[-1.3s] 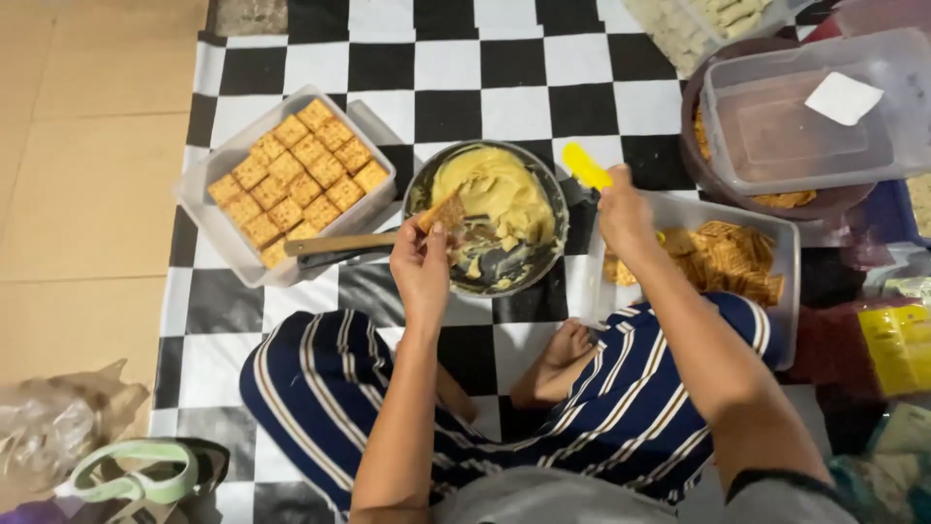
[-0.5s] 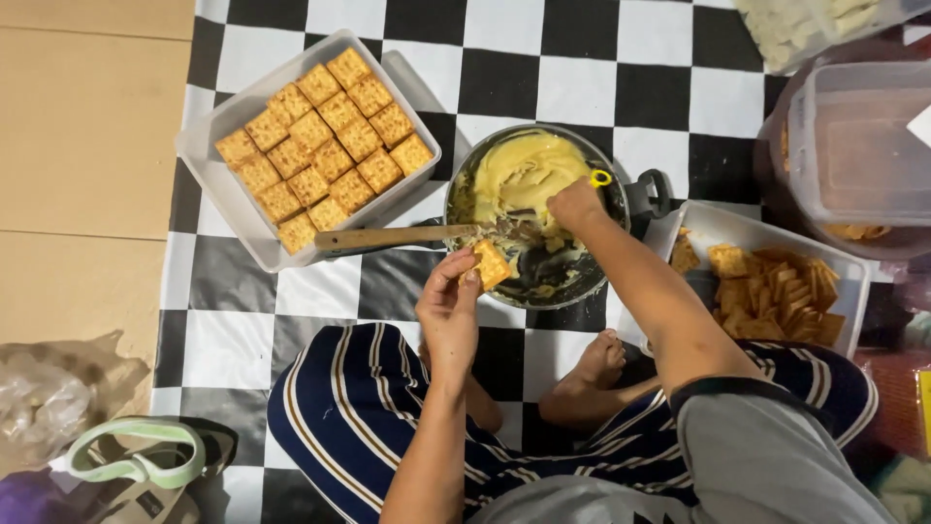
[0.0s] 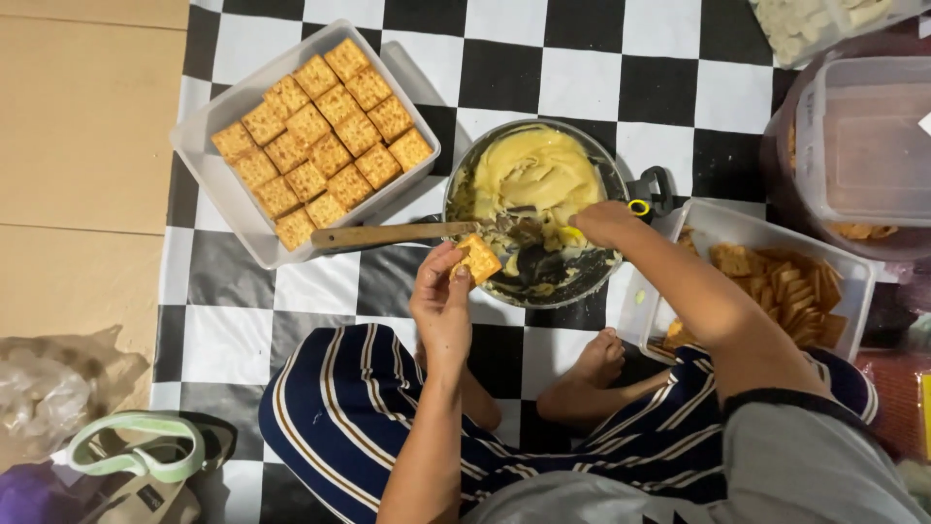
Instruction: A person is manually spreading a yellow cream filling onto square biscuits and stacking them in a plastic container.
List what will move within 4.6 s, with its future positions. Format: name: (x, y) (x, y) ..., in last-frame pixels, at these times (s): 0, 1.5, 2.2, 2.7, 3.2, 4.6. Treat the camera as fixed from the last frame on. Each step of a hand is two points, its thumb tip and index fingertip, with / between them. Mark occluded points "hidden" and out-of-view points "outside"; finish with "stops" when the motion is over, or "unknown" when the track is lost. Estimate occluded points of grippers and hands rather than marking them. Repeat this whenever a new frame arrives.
yellow plastic spatula: (591, 227) (594, 232) (524, 265) (507, 263) (521, 261) (612, 229)
square biscuit: (476, 259) (470, 259) (454, 260) (435, 259) (424, 242) (536, 209)
left hand: (462, 269)/(458, 255) (456, 268)/(441, 247) (440, 270)/(429, 255) (420, 267)/(408, 251) (428, 256)/(412, 238) (530, 212)/(523, 185)
right hand: (585, 225)/(583, 230) (592, 229)/(592, 239) (516, 265)/(522, 265) (501, 253)/(503, 265) (520, 262)/(523, 256) (605, 226)/(600, 230)

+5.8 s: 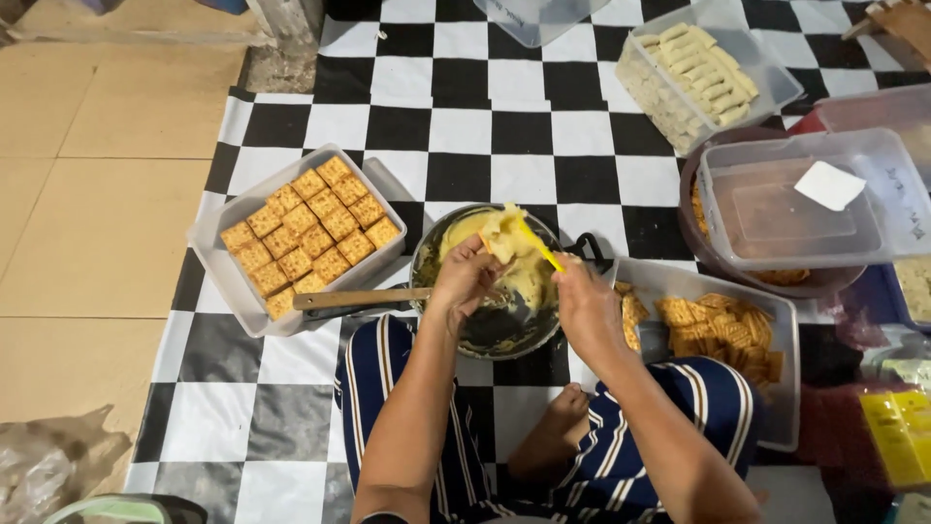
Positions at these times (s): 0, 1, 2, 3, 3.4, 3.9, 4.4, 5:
yellow plastic spatula: (551, 259) (562, 262) (579, 258) (569, 274) (559, 271) (574, 268) (550, 277) (551, 296)
square biscuit: (495, 243) (482, 238) (473, 242) (470, 246) (488, 265) (489, 270) (487, 278) (476, 293)
left hand: (503, 265)/(503, 237) (485, 268)/(483, 235) (459, 254)/(461, 237) (456, 249)/(459, 235) (473, 264)/(475, 247) (472, 269)/(473, 252) (468, 278)/(470, 263) (456, 289)/(457, 276)
right hand: (554, 276)/(553, 264) (563, 275)/(559, 259) (582, 261)/(571, 263) (566, 279)/(559, 269) (551, 282)/(561, 274) (563, 278)/(571, 271) (540, 286)/(549, 283) (550, 302)/(552, 284)

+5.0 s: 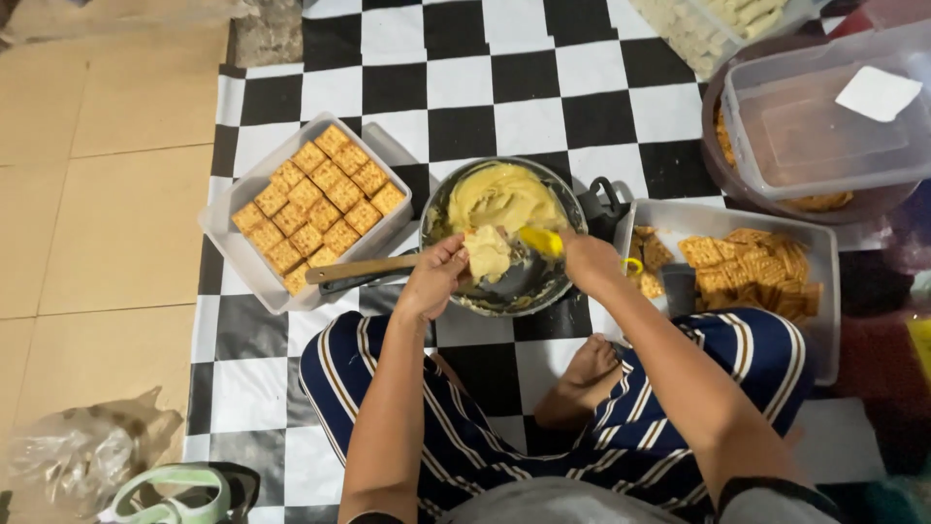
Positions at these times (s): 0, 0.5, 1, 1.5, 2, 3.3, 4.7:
yellow plastic spatula: (563, 249) (559, 234) (532, 271) (525, 277) stops
square biscuit: (487, 253) (492, 257) (363, 230) (381, 247) (438, 237) (494, 236) (495, 240)
left hand: (467, 251)/(467, 238) (474, 255)/(480, 248) (347, 243)/(341, 232) (364, 262)/(364, 239) (423, 248)/(431, 238) (509, 233)/(491, 218) (507, 238)/(491, 225)
right hand: (565, 255)/(566, 236) (541, 236)/(549, 239) (541, 282)/(535, 270) (709, 237)/(722, 226) (688, 269)/(695, 261) (510, 228)/(522, 215) (507, 252)/(515, 228)

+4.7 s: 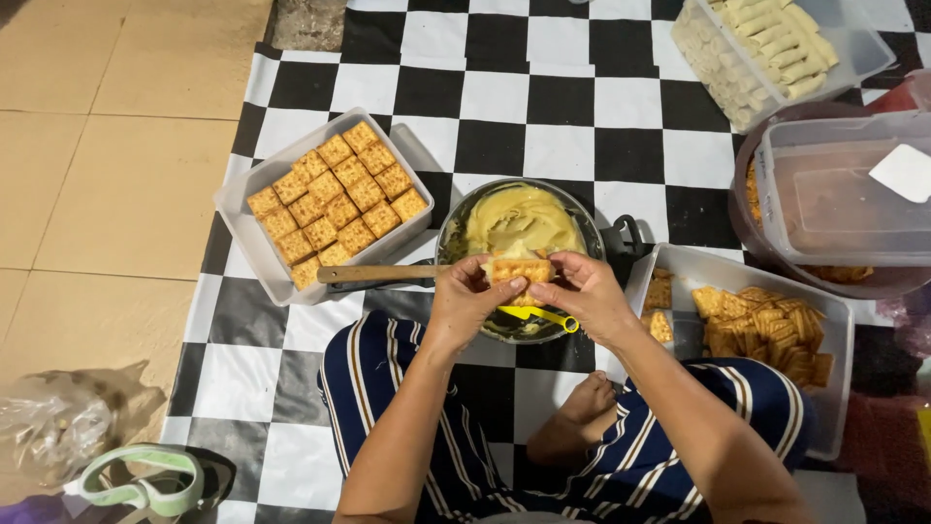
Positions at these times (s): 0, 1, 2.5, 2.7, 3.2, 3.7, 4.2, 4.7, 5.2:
yellow plastic spatula: (540, 313) (540, 313) (606, 254) (617, 259) (588, 272) (588, 272) (593, 268) (598, 264) (603, 259)
square biscuit: (519, 277) (516, 280) (502, 241) (514, 240) (515, 259) (518, 263) stops
square biscuit: (521, 272) (518, 276) (504, 250) (517, 249) (517, 265) (521, 269) (523, 266) stops
left hand: (535, 280)/(518, 261) (532, 282)/(518, 269) (516, 261)/(494, 230) (519, 254)/(505, 232) (529, 267)/(519, 239) (539, 272)/(529, 244) stops
right hand: (529, 290)/(540, 265) (523, 293)/(533, 271) (608, 266)/(606, 263) (601, 262)/(603, 261) (563, 269)/(580, 271) (566, 271)/(585, 273) (575, 264)/(591, 270) (577, 260)/(596, 269) (588, 256)/(600, 263)

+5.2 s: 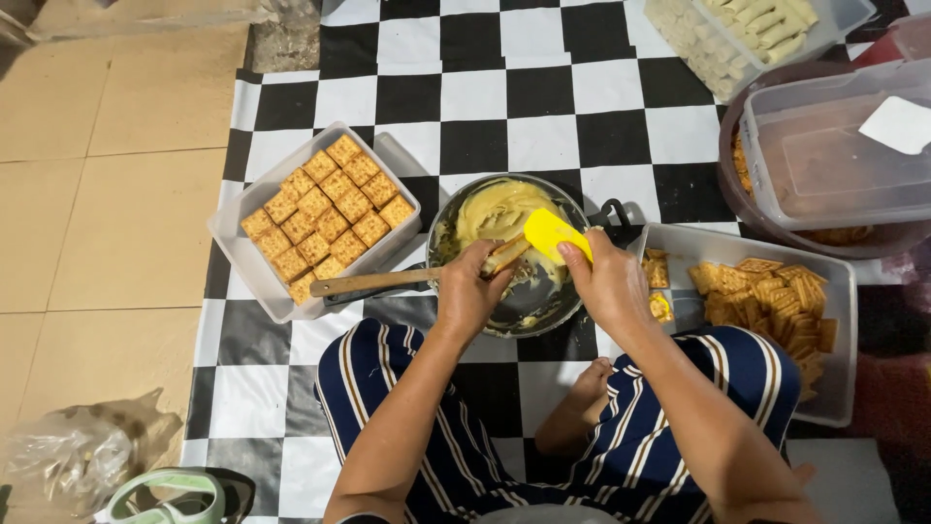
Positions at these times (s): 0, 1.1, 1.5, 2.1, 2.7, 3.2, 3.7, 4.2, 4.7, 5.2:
yellow plastic spatula: (577, 246) (564, 258) (565, 259) (572, 251) (559, 265) (574, 253) (577, 248) (564, 255) stops
right hand: (565, 244)/(580, 250) (542, 256)/(561, 260) (545, 258)/(562, 262) (553, 249)/(570, 255) (541, 264)/(560, 271) (558, 251)/(576, 258) (560, 246)/(576, 256) (545, 252)/(561, 262) stops

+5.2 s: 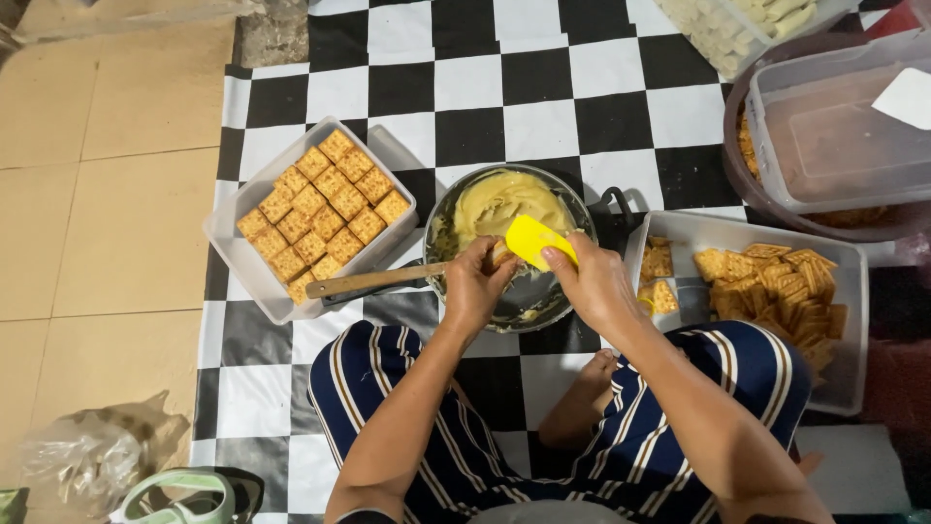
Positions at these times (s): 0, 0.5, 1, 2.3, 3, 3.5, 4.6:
yellow plastic spatula: (563, 250) (587, 237) (563, 254) (570, 252) (568, 252) (590, 236) (584, 238)
left hand: (528, 262)/(510, 241) (502, 242)/(489, 239) (519, 262)/(510, 241) (523, 266)/(510, 243) (515, 259)/(508, 234) (506, 243)/(495, 239) (510, 257)/(489, 244)
right hand: (542, 250)/(559, 258) (568, 237)/(589, 241) (542, 253)/(563, 258) (547, 251)/(564, 260) (547, 253)/(567, 260) (570, 233)/(589, 240) (561, 237)/(579, 239)

